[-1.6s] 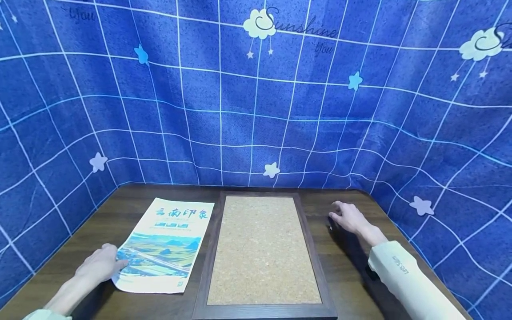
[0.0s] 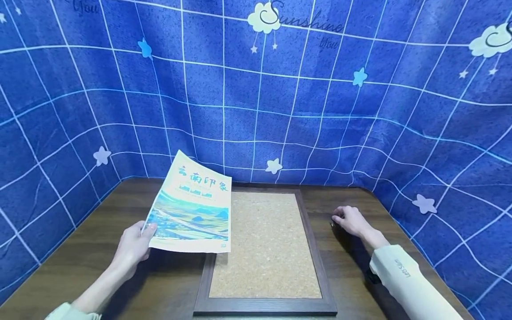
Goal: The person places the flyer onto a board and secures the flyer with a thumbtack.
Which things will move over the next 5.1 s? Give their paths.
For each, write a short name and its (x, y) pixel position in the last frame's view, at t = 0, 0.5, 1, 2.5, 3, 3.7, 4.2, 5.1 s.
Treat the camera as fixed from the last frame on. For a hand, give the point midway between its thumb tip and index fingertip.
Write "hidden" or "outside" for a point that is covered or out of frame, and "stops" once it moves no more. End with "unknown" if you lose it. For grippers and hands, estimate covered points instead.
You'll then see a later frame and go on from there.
landscape flyer with Chinese title: (194, 208) (218, 211) (245, 217) (267, 235) stops
small thumbtack: (332, 224) (332, 224) (332, 224) (332, 222) (331, 223) (332, 223) (332, 223) (304, 205)
left hand: (151, 226) (179, 227) (205, 230) (234, 247) (233, 254) (220, 242) (229, 244) unknown
right hand: (328, 216) (328, 216) (328, 218) (326, 225) (326, 225) (326, 225) (327, 225) (299, 206)

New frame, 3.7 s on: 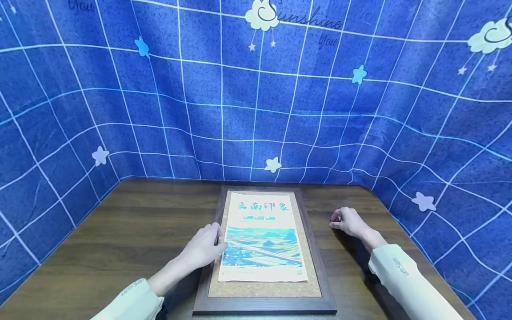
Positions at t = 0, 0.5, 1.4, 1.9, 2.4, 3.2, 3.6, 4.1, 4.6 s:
small thumbtack: (331, 221) (331, 221) (303, 204) (276, 195) (265, 195) stops
right hand: (326, 224) (326, 223) (299, 205) (272, 195) (261, 196) stops

